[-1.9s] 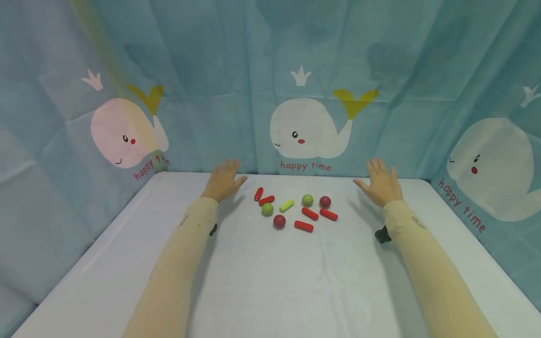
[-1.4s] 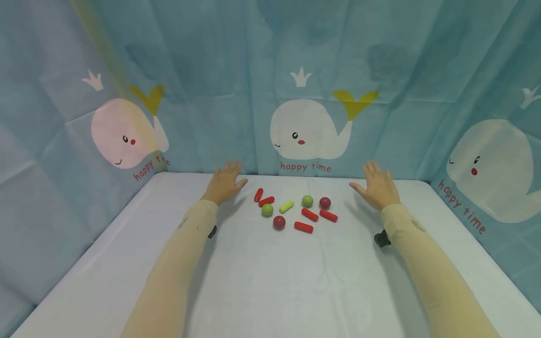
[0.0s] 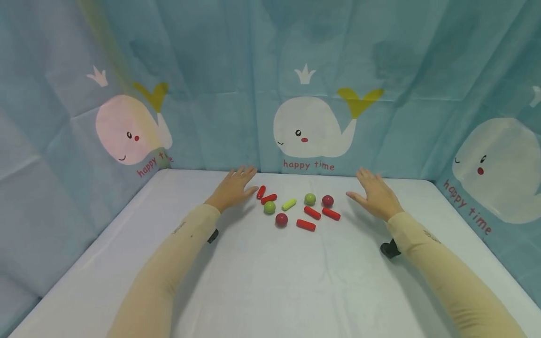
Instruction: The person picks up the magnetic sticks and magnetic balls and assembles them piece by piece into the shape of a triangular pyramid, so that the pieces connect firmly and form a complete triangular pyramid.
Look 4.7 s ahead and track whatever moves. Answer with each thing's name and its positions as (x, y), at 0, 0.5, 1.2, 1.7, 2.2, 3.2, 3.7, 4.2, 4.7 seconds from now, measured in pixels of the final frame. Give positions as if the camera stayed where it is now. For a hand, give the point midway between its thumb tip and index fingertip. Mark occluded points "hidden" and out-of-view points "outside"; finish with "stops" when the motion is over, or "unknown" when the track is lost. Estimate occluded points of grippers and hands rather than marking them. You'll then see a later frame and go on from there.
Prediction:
left hand: (250, 179) (254, 184) (258, 190) (264, 195) (269, 200) (277, 213) (279, 216) stops
right hand: (348, 184) (342, 189) (337, 196) (331, 202) (327, 205) (334, 204) (337, 206) (333, 208) (330, 212)

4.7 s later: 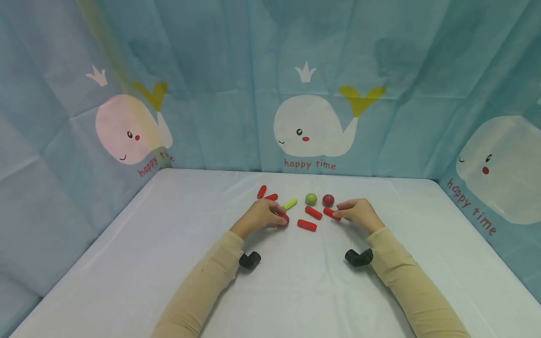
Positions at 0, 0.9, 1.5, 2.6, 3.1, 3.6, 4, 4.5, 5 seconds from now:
dark red magnetic ball: (283, 221) (283, 219) (285, 213) (295, 212) stops
red magnetic stick: (332, 214) (331, 213) (325, 217) (309, 218) (310, 219) (309, 222) (309, 222) (312, 217) (312, 218)
left hand: (282, 220) (281, 218) (282, 211) (289, 209) (289, 210) (291, 211) (290, 211) (267, 192) (249, 186)
right hand: (331, 212) (330, 215) (317, 216) (310, 220) (309, 220) (307, 223) (306, 222) stops

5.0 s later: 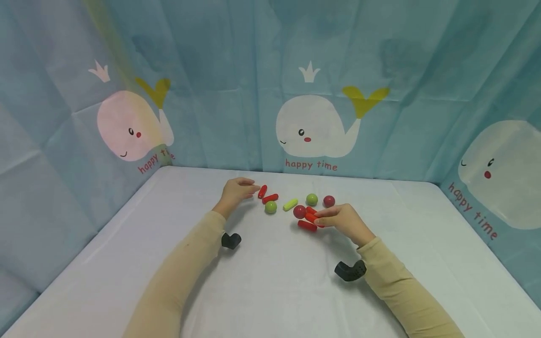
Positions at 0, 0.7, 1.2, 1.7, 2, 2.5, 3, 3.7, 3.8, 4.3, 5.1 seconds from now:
dark red magnetic ball: (299, 212) (301, 211) (302, 212) (302, 211) (302, 212) (302, 212) (301, 213) (300, 214) (300, 214) (302, 218) (306, 222)
red magnetic stick: (313, 219) (314, 218) (314, 218) (315, 218) (314, 219) (315, 219) (314, 219) (313, 222) (312, 222) (316, 227) (321, 236)
red magnetic stick: (262, 192) (263, 191) (262, 190) (259, 190) (264, 191) (271, 199) (278, 213) (287, 219) (287, 218) (288, 221) (290, 225)
left hand: (250, 185) (254, 189) (256, 192) (251, 193) (255, 194) (261, 203) (270, 215) (278, 221) (278, 220) (279, 222) (281, 217)

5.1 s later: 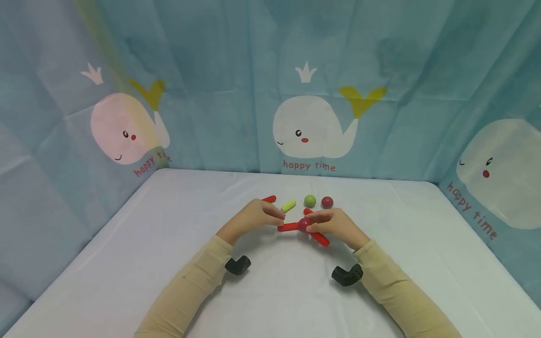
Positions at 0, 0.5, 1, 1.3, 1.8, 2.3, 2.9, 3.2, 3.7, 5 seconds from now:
red magnetic stick: (288, 227) (290, 222) (292, 217) (293, 217) (294, 217) (295, 217) (294, 220) (293, 221) (293, 223) (287, 231)
green magnetic ball: (269, 209) (269, 209) (269, 209) (271, 213) (273, 218) (273, 222) (275, 222) (278, 222) (277, 226) (272, 231)
left hand: (278, 219) (261, 200) (265, 204) (266, 210) (270, 217) (271, 222) (273, 222) (275, 223) (274, 227) (270, 232)

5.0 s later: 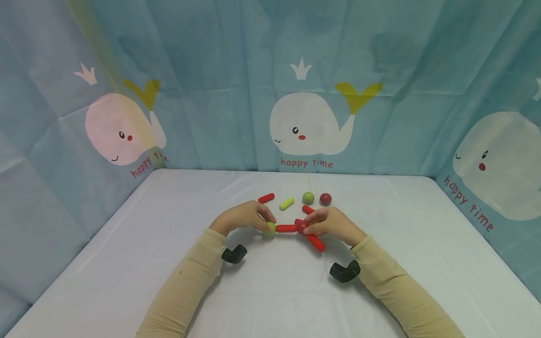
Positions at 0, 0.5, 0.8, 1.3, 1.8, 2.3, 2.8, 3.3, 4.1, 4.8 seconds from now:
red magnetic stick: (266, 198) (266, 198) (266, 198) (266, 198) (267, 199) (260, 204) (252, 218) (257, 228) (258, 232) (257, 233)
left hand: (268, 229) (269, 228) (270, 228) (261, 201) (257, 197) (250, 207) (241, 221) (246, 233) stops
right hand: (298, 228) (297, 234) (297, 236) (298, 236) (301, 234) (300, 234) (301, 234) (300, 233) (299, 232) (311, 222)

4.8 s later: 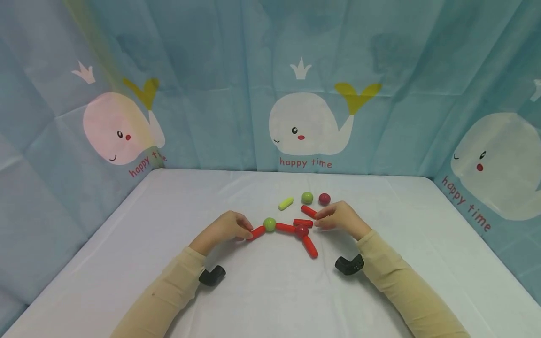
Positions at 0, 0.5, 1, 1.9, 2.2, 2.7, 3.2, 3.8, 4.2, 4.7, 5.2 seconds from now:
dark red magnetic ball: (302, 231) (302, 231) (302, 231) (302, 231) (302, 231) (302, 231) (302, 230) (289, 228) (287, 225) stops
red magnetic stick: (310, 247) (310, 247) (310, 247) (310, 247) (310, 247) (310, 247) (311, 247) (300, 241) (299, 237) stops
red magnetic stick: (286, 228) (286, 228) (286, 228) (286, 228) (286, 228) (286, 228) (286, 227) (273, 228) stops
green magnetic ball: (270, 224) (270, 224) (270, 224) (270, 224) (270, 224) (270, 223) (270, 225) (257, 227) stops
red magnetic stick: (256, 233) (257, 232) (257, 233) (257, 233) (256, 233) (256, 233) (256, 234) (244, 241) stops
dark red magnetic ball: (325, 199) (325, 199) (325, 199) (324, 200) (325, 200) (329, 205) (332, 215) (322, 232) (316, 237) (315, 243) (313, 243)
left hand: (245, 236) (245, 236) (245, 237) (246, 236) (251, 228) (265, 223) (265, 226) (251, 229) stops
right hand: (311, 222) (304, 225) (307, 211) (321, 195) (320, 197) (325, 203) (328, 214) (317, 233) (312, 237) (310, 243) (308, 244)

